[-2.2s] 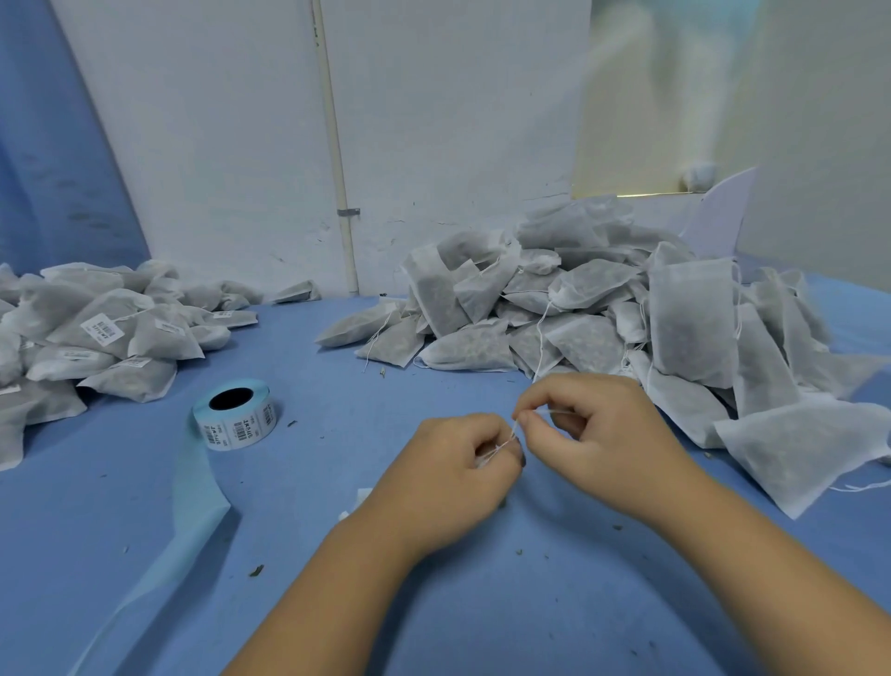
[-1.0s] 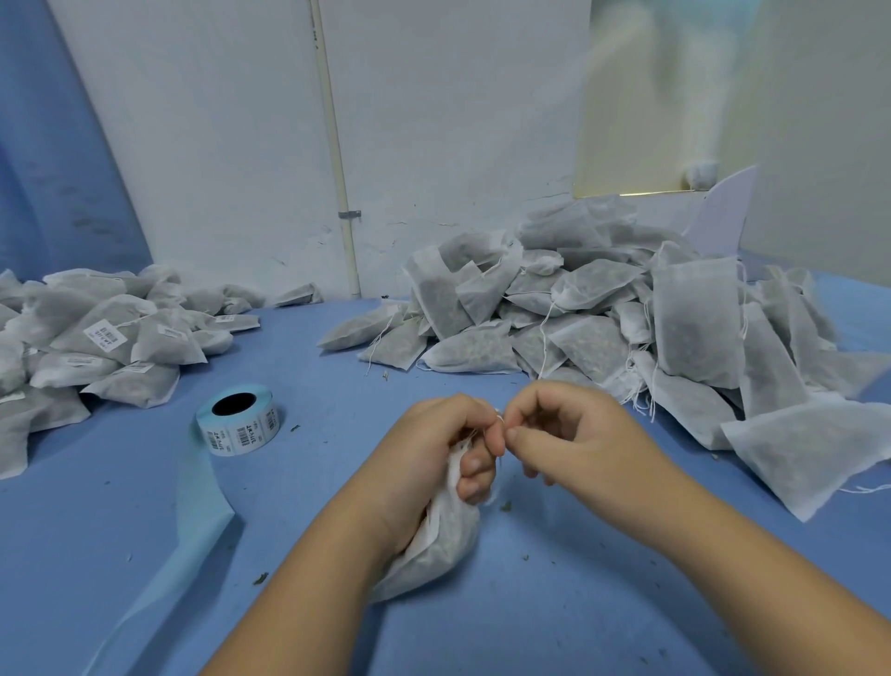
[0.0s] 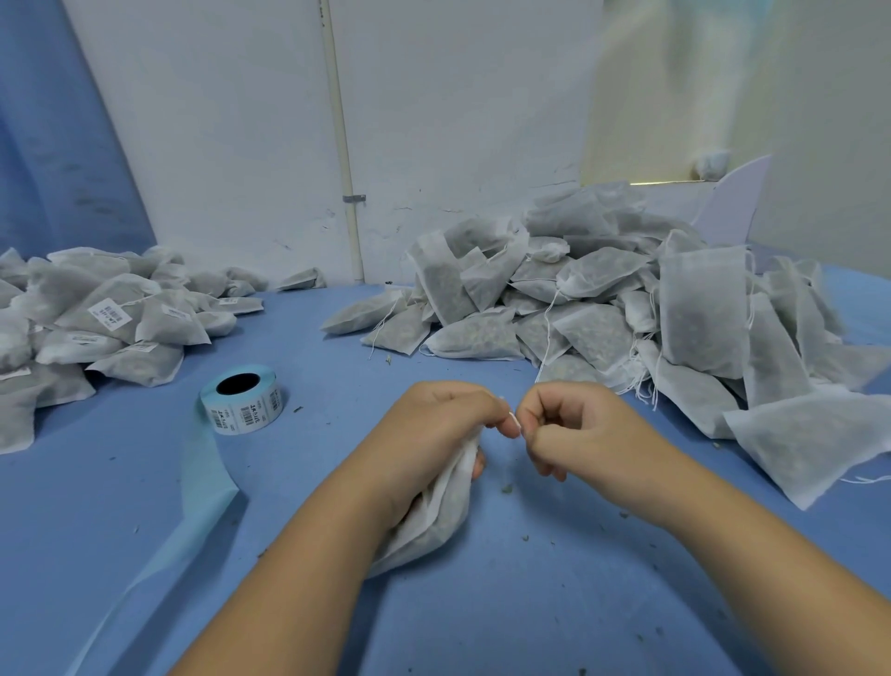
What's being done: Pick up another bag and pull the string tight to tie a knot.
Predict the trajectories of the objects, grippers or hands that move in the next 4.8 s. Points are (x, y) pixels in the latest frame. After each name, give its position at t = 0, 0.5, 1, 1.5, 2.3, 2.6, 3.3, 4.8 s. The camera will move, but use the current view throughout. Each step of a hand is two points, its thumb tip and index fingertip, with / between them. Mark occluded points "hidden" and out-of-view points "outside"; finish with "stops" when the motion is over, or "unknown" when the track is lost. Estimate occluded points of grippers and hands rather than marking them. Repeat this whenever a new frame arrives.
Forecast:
white drawstring herb bag: (432, 513) (424, 513) (426, 519) (424, 519) (427, 524) (427, 527) (415, 539) (423, 535)
left hand: (508, 411)/(512, 437) (510, 418)/(509, 449) (513, 427)/(512, 455) (520, 426)/(509, 448) (512, 391)/(506, 430) (508, 391)/(500, 432) (512, 421)/(490, 453) (505, 419)/(510, 445)
right hand: (539, 451)/(523, 450) (502, 423)/(510, 426) (514, 443)/(512, 450) (529, 450)/(516, 454) (508, 412)/(517, 399) (509, 414)/(515, 406) (507, 445)/(505, 456) (499, 426)/(504, 432)

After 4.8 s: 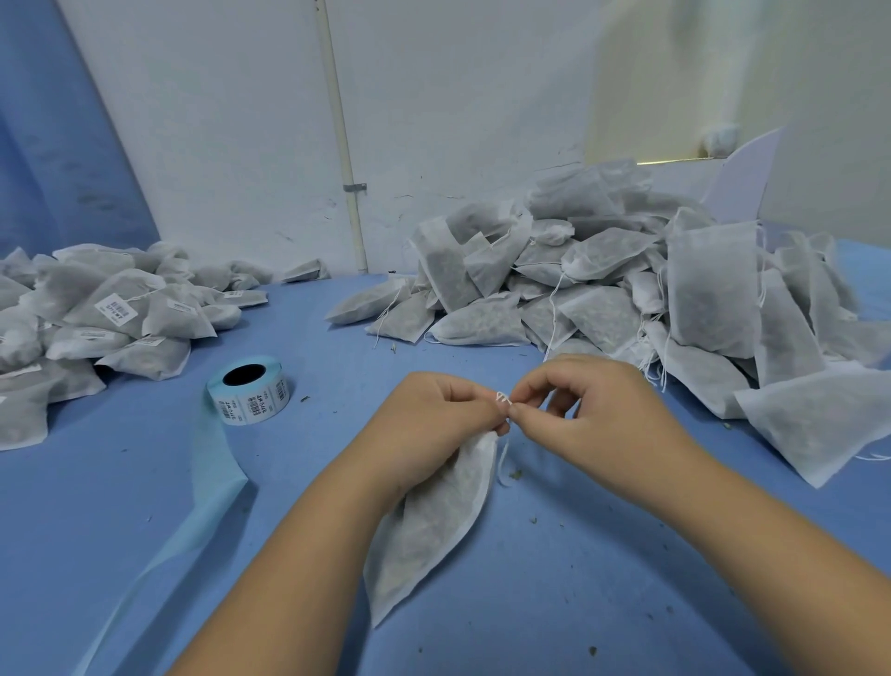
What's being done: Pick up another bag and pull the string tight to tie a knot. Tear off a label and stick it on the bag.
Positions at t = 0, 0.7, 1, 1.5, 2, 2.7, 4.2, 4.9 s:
white drawstring herb bag: (430, 518) (441, 518) (429, 518) (425, 525) (447, 501) (483, 449) (100, 434) (109, 451)
left hand: (511, 402)/(516, 428) (513, 409)/(514, 436) (498, 400)/(498, 424) (500, 413)/(504, 437) (493, 436)/(480, 454) (488, 369)/(497, 394) (82, 410)/(62, 387) (99, 430)/(85, 393)
right hand: (505, 409)/(510, 415) (529, 405)/(530, 416) (546, 387)/(545, 399) (576, 360)/(571, 372) (569, 353)/(570, 359) (503, 433)/(502, 437) (167, 472)/(170, 481) (161, 528)/(187, 522)

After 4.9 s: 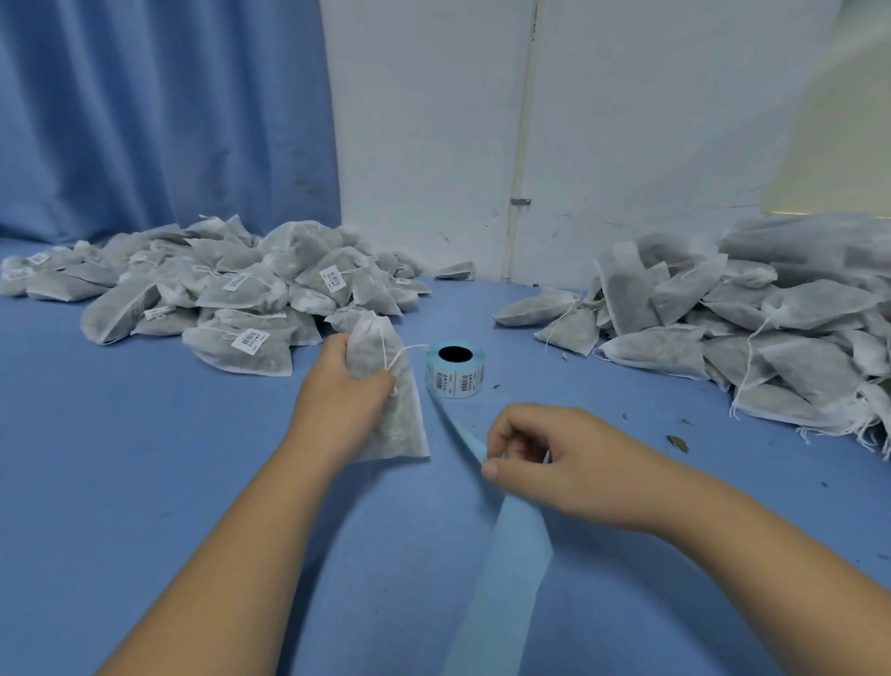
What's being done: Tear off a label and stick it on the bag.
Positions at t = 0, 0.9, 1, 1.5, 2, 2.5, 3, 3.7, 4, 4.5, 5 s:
white drawstring herb bag: (386, 394) (385, 410) (389, 411) (420, 460) (421, 457) (429, 475) (435, 494) (432, 489) (418, 478) (439, 391) (631, 420)
white barcode label: hidden (484, 433) (478, 423) (471, 386) (467, 397) (471, 404) (475, 409) (483, 410) (508, 406) (566, 373) (720, 378)
left hand: (383, 376)/(375, 345) (375, 388)/(360, 316) (376, 389)/(378, 329) (421, 432)/(460, 424) (458, 417)/(463, 418) (464, 425)/(459, 435) (463, 437)/(477, 443) (453, 434)/(467, 441) (436, 422)/(438, 443) (428, 360)/(464, 351) (619, 389)/(656, 366)
right hand: (479, 465)/(491, 466) (516, 448)/(500, 453) (508, 452)/(490, 455) (475, 418)/(462, 409) (463, 437)/(466, 448) (470, 423)/(469, 413) (469, 423)/(478, 441) (497, 428)/(499, 437) (529, 417)/(528, 429) (592, 383)/(589, 393) (749, 397)/(747, 406)

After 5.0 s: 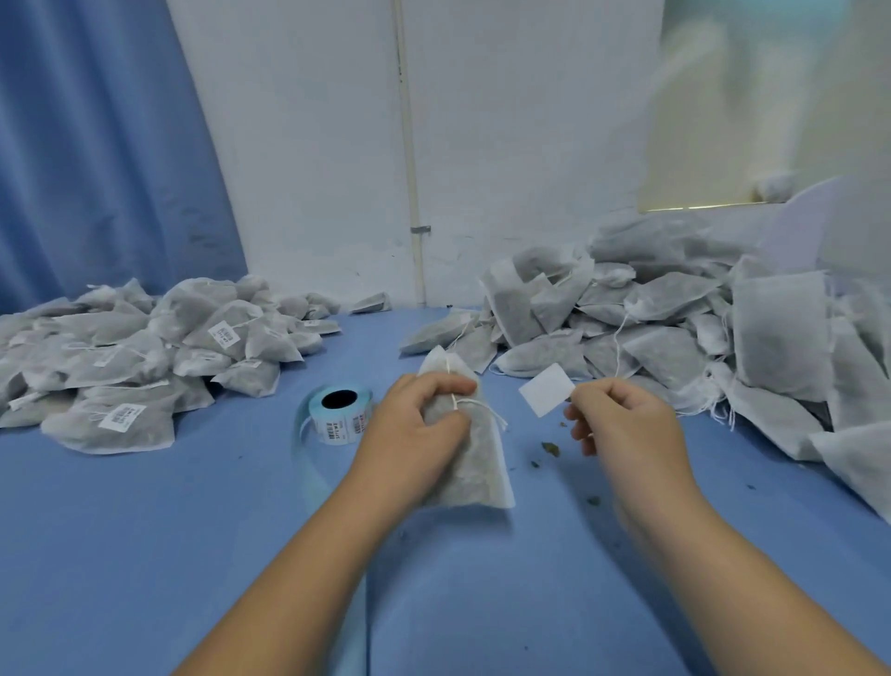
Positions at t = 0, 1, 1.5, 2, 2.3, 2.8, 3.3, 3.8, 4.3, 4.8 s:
white drawstring herb bag: (468, 443) (481, 478) (484, 478) (474, 480) (474, 474) (466, 477) (494, 486) (473, 487) (475, 477) (395, 414)
white barcode label: (547, 389) (506, 421) (531, 408) (482, 434) (480, 432) (468, 431) (503, 448) (481, 454) (488, 440) (416, 386)
left hand: (459, 414)/(480, 388) (478, 450)/(487, 406) (479, 449)/(486, 407) (494, 449)/(491, 405) (484, 457)/(483, 394) (467, 435)/(475, 391) (499, 457)/(472, 383) (469, 420)/(480, 434) (483, 446)/(493, 426) (399, 374)/(407, 371)
right hand: (575, 402)/(569, 412) (528, 422)/(533, 439) (552, 412)/(553, 426) (496, 443)/(499, 453) (488, 451)/(476, 451) (493, 438)/(484, 433) (496, 419)/(495, 435) (466, 469)/(470, 445) (493, 415)/(474, 438) (408, 426)/(403, 414)

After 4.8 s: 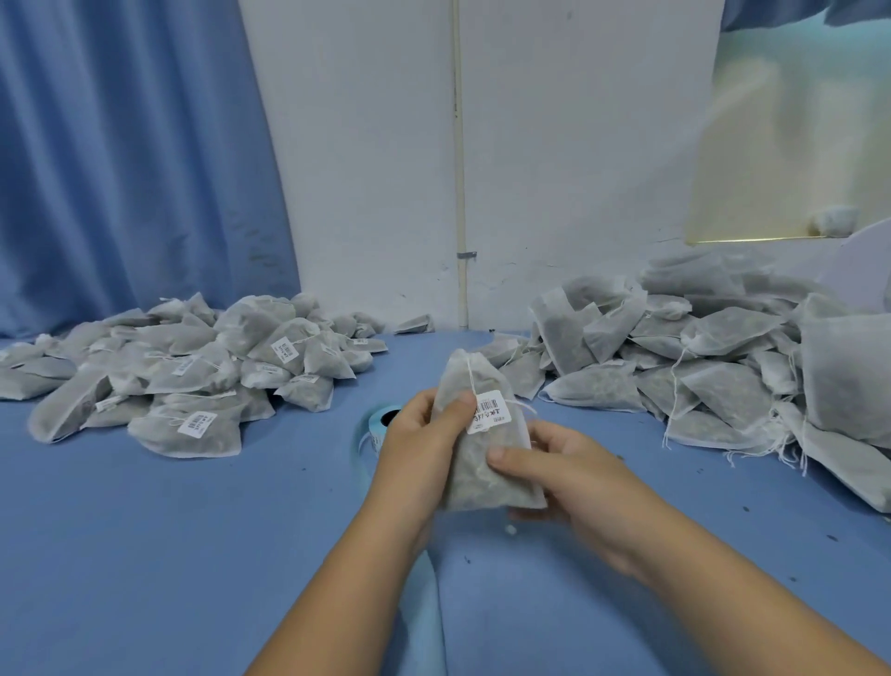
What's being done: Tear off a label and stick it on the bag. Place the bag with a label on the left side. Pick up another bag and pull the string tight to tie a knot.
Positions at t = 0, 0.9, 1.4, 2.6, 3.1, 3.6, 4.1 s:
white drawstring herb bag: (483, 439) (183, 271) (154, 295) hidden hidden hidden hidden
white barcode label: (489, 411) (223, 261) hidden hidden hidden hidden hidden
white drawstring herb bag: (729, 330) (729, 330) (729, 330) (729, 330) (704, 334) (698, 328) (685, 436)
left hand: (471, 399)/(477, 396) (199, 413)/(212, 406) (268, 376)/(282, 368) (605, 438)/(621, 437) (607, 443)/(626, 436) (611, 445)/(633, 435) (683, 450)/(674, 391)
right hand: (484, 450)/(476, 438) (231, 298)/(233, 302) (321, 351)/(311, 355) (655, 437)/(650, 438) (733, 347)/(717, 319) (722, 325)/(715, 329) (692, 445)/(683, 435)

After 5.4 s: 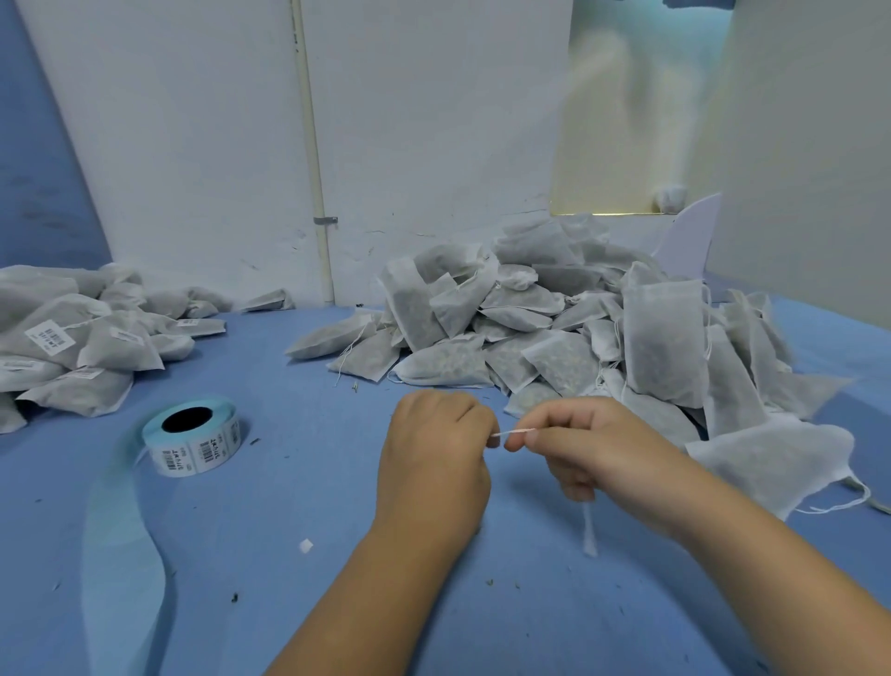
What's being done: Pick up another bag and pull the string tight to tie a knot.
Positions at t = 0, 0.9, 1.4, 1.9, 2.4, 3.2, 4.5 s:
white drawstring herb bag: hidden (494, 509) (491, 506) (491, 519) (492, 532) (481, 522) (484, 533)
left hand: (447, 456)/(482, 447) (534, 427)/(549, 456) (511, 418)/(536, 450) (503, 431)/(526, 413) (524, 439)/(540, 476) (502, 433)/(508, 467) (529, 448)/(537, 475)
right hand: (510, 441)/(509, 453) (529, 425)/(527, 439) (516, 416)/(518, 431) (511, 432)/(507, 445) (531, 414)/(528, 429) (510, 434)/(512, 439) (537, 468)/(536, 470)

